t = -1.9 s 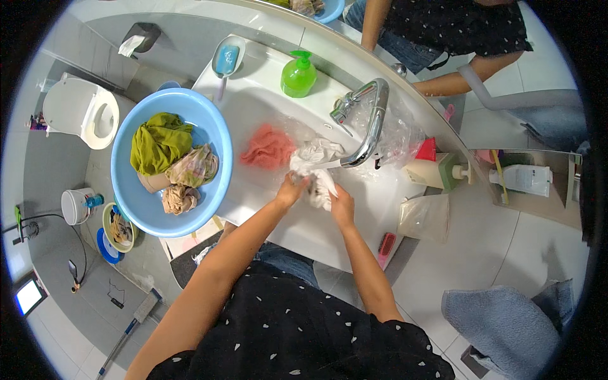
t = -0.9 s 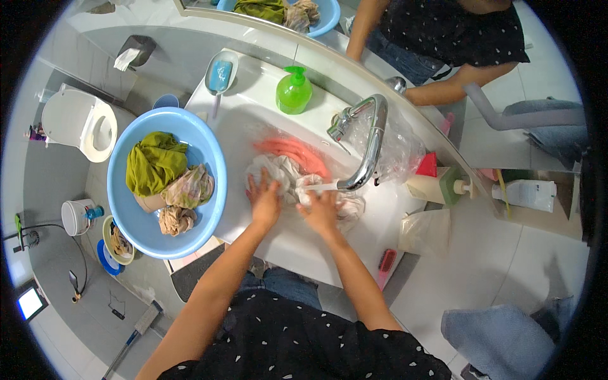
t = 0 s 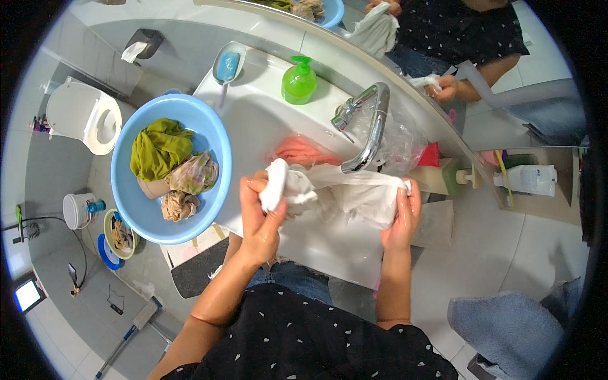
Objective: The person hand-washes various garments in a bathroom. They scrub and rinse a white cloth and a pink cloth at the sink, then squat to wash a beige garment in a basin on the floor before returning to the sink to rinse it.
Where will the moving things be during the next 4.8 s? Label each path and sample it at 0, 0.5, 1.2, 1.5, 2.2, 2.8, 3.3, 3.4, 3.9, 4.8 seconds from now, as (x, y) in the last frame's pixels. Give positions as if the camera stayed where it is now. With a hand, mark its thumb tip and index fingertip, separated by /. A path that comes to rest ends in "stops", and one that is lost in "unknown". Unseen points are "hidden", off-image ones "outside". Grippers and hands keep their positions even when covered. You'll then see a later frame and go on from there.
larger white garment: (333, 192) (302, 189) (322, 197) (317, 188) (313, 180) (324, 194) (302, 182) (311, 186) (326, 188) (338, 190)
left hand: (284, 202)/(272, 190) (294, 195)/(297, 199) (318, 189)/(314, 181) (270, 177)/(265, 168) (294, 185)/(283, 176) (294, 188)/(289, 179) (288, 196)/(285, 167) (300, 202)/(301, 178) (313, 200)/(311, 180) (292, 163)/(299, 159)
right hand: (402, 188)/(395, 181) (307, 196)/(316, 184) (341, 195)/(337, 188) (378, 194)/(382, 186) (319, 181)/(325, 165) (343, 210)/(357, 198) (307, 185)/(317, 172) (321, 190)/(332, 176) (328, 207)/(328, 194) (410, 209)/(408, 199)

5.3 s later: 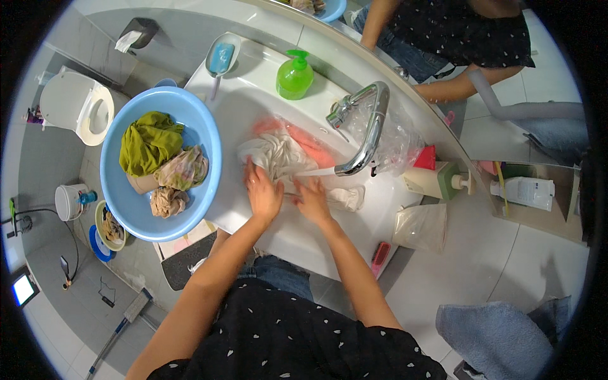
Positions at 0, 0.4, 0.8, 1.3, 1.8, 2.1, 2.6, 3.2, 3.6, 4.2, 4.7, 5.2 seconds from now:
larger white garment: (296, 173) (294, 176) (283, 182) (309, 195) (311, 184) (290, 196) (301, 206) (343, 225) (305, 179) (305, 179) (294, 179) (309, 202)
left hand: (279, 181)/(259, 163) (270, 166)/(258, 161) (254, 183)/(235, 177) (289, 203)/(277, 192) (266, 188)/(254, 164) (283, 213)/(298, 202) (270, 226)/(269, 213) (282, 203)/(271, 203) (292, 183)/(294, 167) (284, 169)/(287, 162) (294, 218)/(294, 204) (280, 184)/(286, 191)
right hand: (296, 197)/(300, 178) (308, 204)/(313, 200) (302, 189)/(313, 185) (329, 197)/(331, 192) (344, 199)/(351, 187) (300, 232)/(294, 214) (333, 218)/(337, 212) (391, 237)/(399, 231) (327, 187)/(335, 174) (331, 181)/(332, 178) (311, 186)/(329, 175) (328, 209)/(319, 195)

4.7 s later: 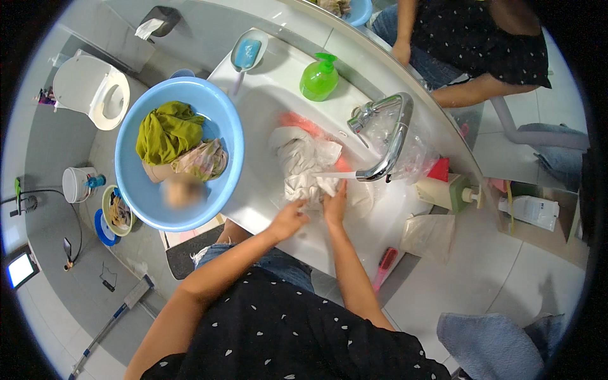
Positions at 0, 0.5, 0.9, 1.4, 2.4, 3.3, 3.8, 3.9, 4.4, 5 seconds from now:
larger white garment: (310, 179) (324, 203) (326, 219) (322, 204) (333, 192) (322, 201) (316, 204) (313, 202) (318, 218) (165, 159)
left hand: (308, 217)/(308, 203) (297, 183)/(301, 191) (323, 171)/(344, 186) (314, 176)/(315, 181) (306, 182)/(294, 178) (290, 171)/(312, 194) (311, 185)/(308, 182) (318, 193)/(312, 187) (320, 228)/(327, 219) (153, 150)/(128, 145)
right hand: (326, 187)/(344, 178) (342, 211)/(335, 197) (346, 226)/(350, 207) (340, 181)/(342, 179) (346, 211)/(347, 191) (331, 197)/(334, 176) (331, 202)/(337, 191) (336, 196)/(327, 188) (302, 192)/(289, 192) (271, 173)/(277, 165)

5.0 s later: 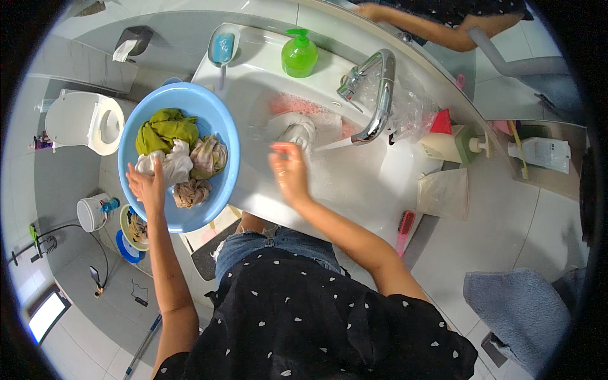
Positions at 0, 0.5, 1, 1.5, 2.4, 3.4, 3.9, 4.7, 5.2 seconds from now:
larger white garment: (167, 166) (167, 189) stops
smaller white cloth: (299, 131) (298, 141) (312, 142) (309, 155) (306, 157) (306, 158) (320, 157) (321, 154) (300, 153)
left hand: (154, 161)/(129, 162) (270, 189)/(264, 166) (295, 164)/(288, 142) (301, 162)/(299, 157) (303, 184)/(308, 164) (294, 142)/(312, 149) (293, 157)/(287, 147) (291, 148)/(279, 154) (300, 130)/(320, 132)
right hand: (271, 157)/(274, 148) (300, 159)/(296, 135) (316, 171)/(319, 163) (314, 178)/(324, 169) (321, 175)/(327, 160) (275, 182)/(278, 178) (350, 165)/(357, 158) (330, 164)/(322, 160) (274, 188)/(281, 173)

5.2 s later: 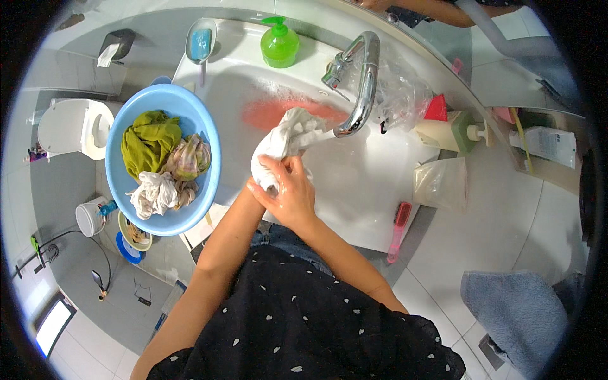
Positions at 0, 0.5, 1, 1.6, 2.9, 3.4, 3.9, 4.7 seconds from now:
smaller white cloth: (283, 147) (305, 158) (301, 152) (275, 167) (300, 165) (242, 165) (174, 151) (170, 152)
pink cloth: (285, 111) (285, 111) (285, 111) (285, 111) (285, 111) (285, 111) (317, 127) (299, 160)
left hand: (285, 122)/(306, 122) (280, 152)/(270, 147) (279, 147)/(264, 140) (278, 133)/(296, 138) (292, 154)/(291, 146) (228, 158)/(223, 147) (160, 149)/(142, 140) (286, 137)/(290, 142)
right hand: (258, 186)/(264, 170) (333, 148)/(341, 147) (325, 160)/(331, 149) (274, 208)/(272, 203) (312, 150)/(303, 147) (253, 144)/(251, 133) (325, 141)/(336, 131) (299, 169)/(298, 167)

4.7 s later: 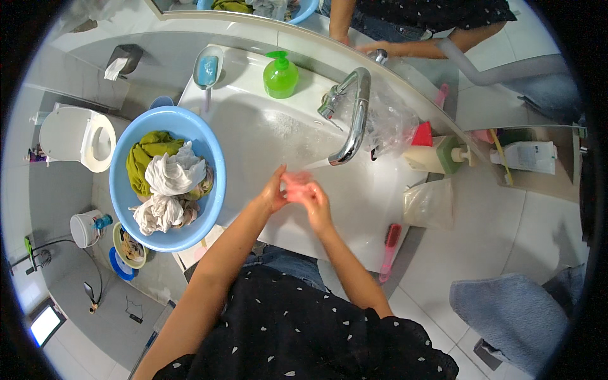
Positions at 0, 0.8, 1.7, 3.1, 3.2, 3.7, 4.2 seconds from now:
pink cloth: (297, 185) (313, 164) (291, 189) (289, 153) (286, 153) (188, 124) (165, 137)
chrome faucet lever: (334, 124) (334, 124) (346, 124) stops
left hand: (285, 164)/(288, 169) (280, 169)/(273, 161) (287, 169)/(299, 174) (290, 146)/(295, 168) (285, 148)/(290, 166) (161, 187)/(141, 175) (162, 182)/(159, 180)
right hand: (297, 194)/(296, 192) (321, 177)/(321, 175) (350, 126)/(343, 128) (301, 159)/(294, 169) (296, 158)/(288, 170) (194, 126)/(202, 123) (207, 158)/(204, 151)

